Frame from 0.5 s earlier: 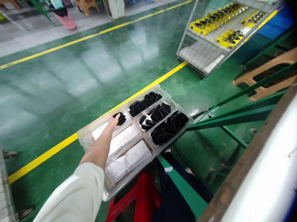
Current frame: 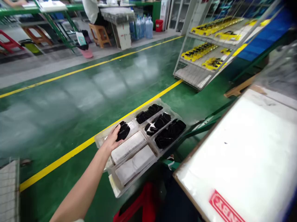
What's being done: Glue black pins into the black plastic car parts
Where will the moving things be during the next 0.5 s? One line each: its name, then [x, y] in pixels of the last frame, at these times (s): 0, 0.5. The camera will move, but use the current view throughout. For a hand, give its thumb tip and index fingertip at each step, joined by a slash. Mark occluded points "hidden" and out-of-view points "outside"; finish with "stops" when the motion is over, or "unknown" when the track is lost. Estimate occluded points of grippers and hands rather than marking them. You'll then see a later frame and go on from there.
stack of black plastic car parts: [123, 131] outside
left hand: [121, 125]/[122, 125] outside

